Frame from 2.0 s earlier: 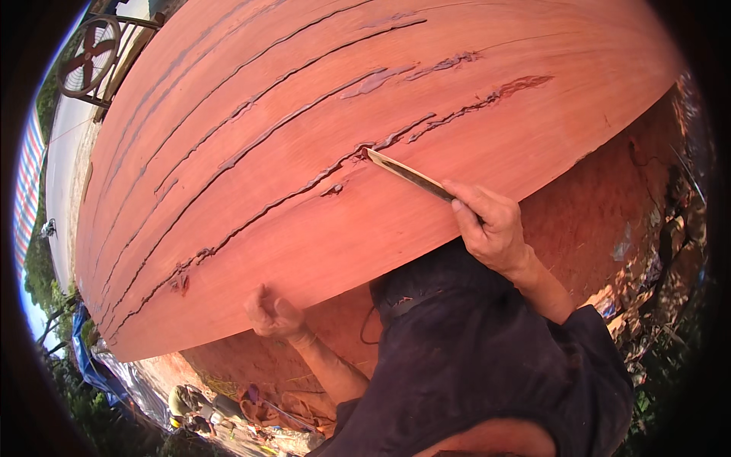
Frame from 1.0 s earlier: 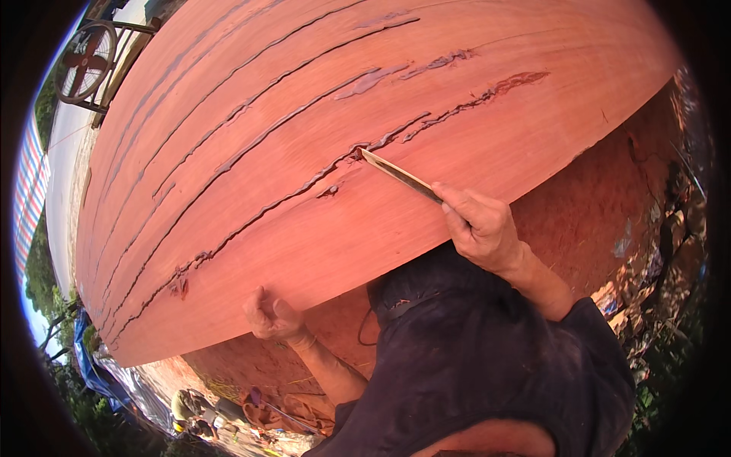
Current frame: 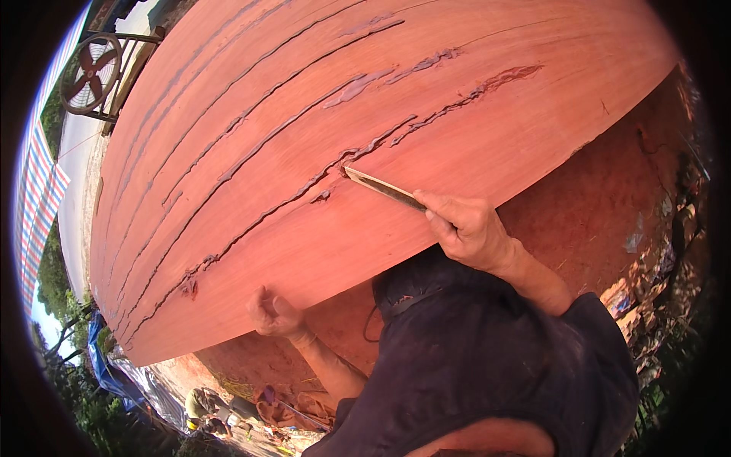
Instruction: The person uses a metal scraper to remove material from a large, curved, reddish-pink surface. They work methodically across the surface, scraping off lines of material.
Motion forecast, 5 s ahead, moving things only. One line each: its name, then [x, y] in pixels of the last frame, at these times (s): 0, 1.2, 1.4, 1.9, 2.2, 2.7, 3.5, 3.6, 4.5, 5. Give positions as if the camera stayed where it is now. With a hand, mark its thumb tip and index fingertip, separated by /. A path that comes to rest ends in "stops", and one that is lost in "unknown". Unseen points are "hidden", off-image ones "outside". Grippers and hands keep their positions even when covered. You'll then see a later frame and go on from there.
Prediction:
flat bamboo scraper stick: [386, 190] [389, 174] [385, 176] [382, 205] [402, 187] [397, 169] [452, 150] [471, 141] [590, 85] [483, 44]
left hand: [274, 294]/[261, 286] [275, 295]/[263, 287] [275, 293]/[262, 287] [272, 290]/[260, 286] [271, 290]/[261, 286] [273, 291]/[261, 287] [260, 280]/[255, 281] [259, 281]/[254, 284] [434, 192]/[427, 192] [439, 192]/[437, 196]
right hand: [431, 211]/[419, 189] [435, 191]/[422, 173] [433, 194]/[418, 176] [431, 198]/[412, 184] [456, 201]/[437, 185] [447, 185]/[432, 171] [494, 174]/[469, 168] [508, 174]/[484, 164] [615, 95]/[602, 94] [514, 36]/[500, 38]

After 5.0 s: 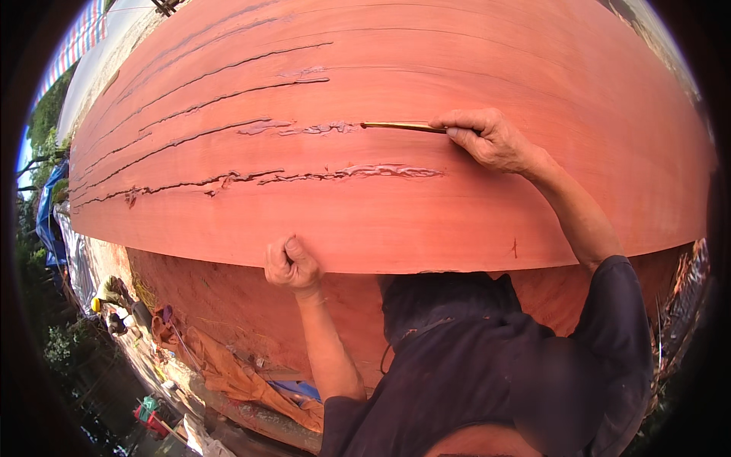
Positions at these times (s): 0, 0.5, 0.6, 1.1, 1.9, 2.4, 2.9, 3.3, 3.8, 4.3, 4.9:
flat bamboo scraper stick: [408, 126] [398, 124] [397, 124] [398, 127] [408, 118] [399, 114] [392, 123] [407, 122] [425, 124] [392, 127] [423, 125]
left hand: [286, 235]/[292, 236] [290, 234]/[294, 236] [290, 234]/[295, 236] [292, 235]/[294, 235] [296, 234]/[296, 234] stops
right hand: [451, 130]/[433, 127] [441, 128]/[424, 122] [439, 129]/[422, 122] [444, 138]/[423, 129] [453, 123]/[437, 117] [442, 114]/[426, 110] [452, 129]/[414, 122] [463, 131]/[428, 123] [473, 135]/[452, 123] [427, 133]/[410, 125] [456, 126]/[441, 120]

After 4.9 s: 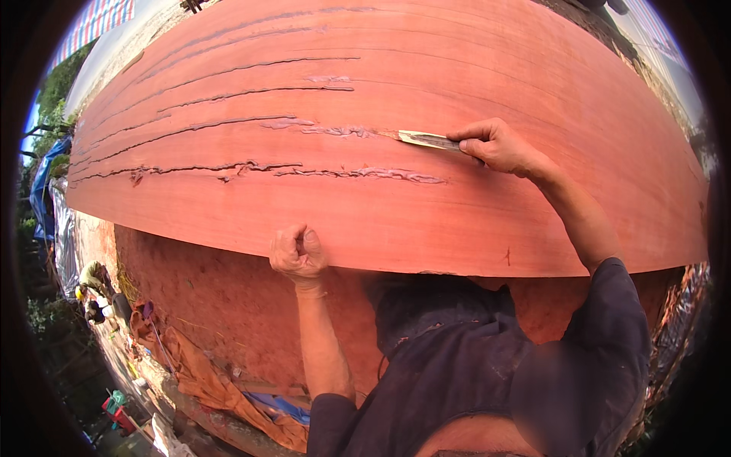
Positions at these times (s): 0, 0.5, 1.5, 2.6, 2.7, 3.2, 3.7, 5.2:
flat bamboo scraper stick: [432, 141] [393, 140] [420, 139] [385, 137] [386, 137] [402, 133] [408, 130] [428, 128]
right hand: [461, 143]/[448, 138] [433, 150]/[417, 138] [454, 145]/[440, 142] [422, 150]/[405, 140] [423, 150]/[408, 140] [433, 135]/[418, 131] [443, 134]/[425, 129] [451, 148]/[440, 129]

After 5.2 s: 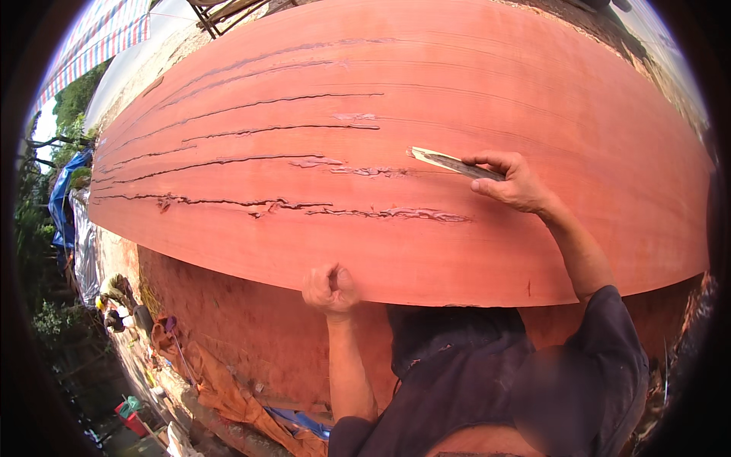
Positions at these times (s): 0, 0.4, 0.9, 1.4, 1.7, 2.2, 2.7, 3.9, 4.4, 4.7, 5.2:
flat bamboo scraper stick: [452, 165] [456, 164] [445, 153] [492, 164] [506, 164] [497, 152] [397, 82] [357, 47] [304, 56] [293, 66] [290, 62]
left hand: [341, 266]/[337, 265] [345, 267]/[338, 266] [345, 267]/[341, 267] [347, 270]/[345, 270] [352, 271]/[349, 271] [366, 272]/[356, 268] [318, 279]/[306, 269] [317, 287]/[312, 286] [322, 302]/[316, 296] stops
right hand: [475, 184]/[464, 165] [481, 185]/[469, 165] [466, 175]/[463, 150] [506, 185]/[507, 160] [520, 186]/[523, 162] [518, 181]/[515, 172] [432, 82]/[426, 83] [377, 37]/[378, 39] [329, 47]/[329, 48] [313, 59]/[312, 59] [313, 56]/[312, 56]

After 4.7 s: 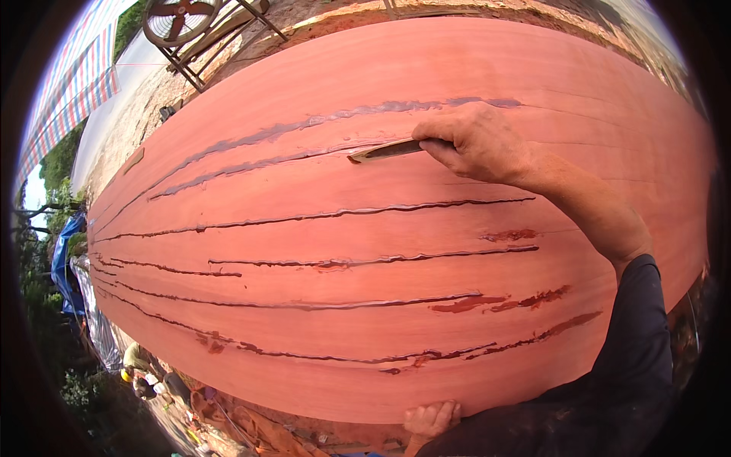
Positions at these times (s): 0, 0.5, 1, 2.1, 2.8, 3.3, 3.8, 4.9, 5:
flat bamboo scraper stick: [392, 150] [390, 144] [402, 148] [409, 139] [403, 147] [424, 150] [448, 127] [410, 146] [409, 150]
right hand: [429, 139]/[423, 137] [432, 137]/[427, 135] [442, 142]/[440, 141] [457, 144]/[449, 142] [452, 150]/[447, 149] [471, 165]/[462, 160] [485, 123]/[475, 124] [460, 154]/[449, 151] [456, 164]/[444, 157]

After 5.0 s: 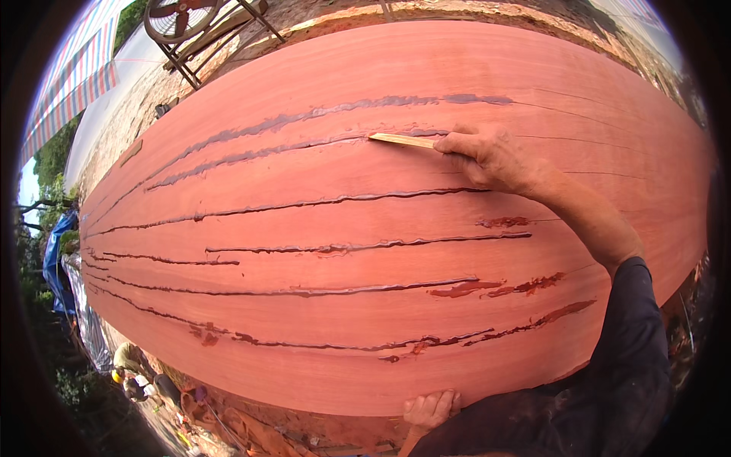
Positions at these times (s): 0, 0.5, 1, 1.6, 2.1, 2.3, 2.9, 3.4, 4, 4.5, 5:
flat bamboo scraper stick: [408, 142] [413, 153] [438, 129] [441, 124] [418, 131] [416, 143] [440, 136] [434, 146] [460, 124] [436, 130] [430, 135]
right hand: [451, 155]/[440, 148] [458, 174]/[448, 169] [478, 134]/[466, 130] [473, 117]/[463, 117] [459, 130]/[447, 124] [459, 156]/[450, 149] [477, 154]/[467, 146] [474, 157]/[465, 151] [497, 121]/[486, 123] [475, 127]/[466, 126] [480, 143]/[461, 138]

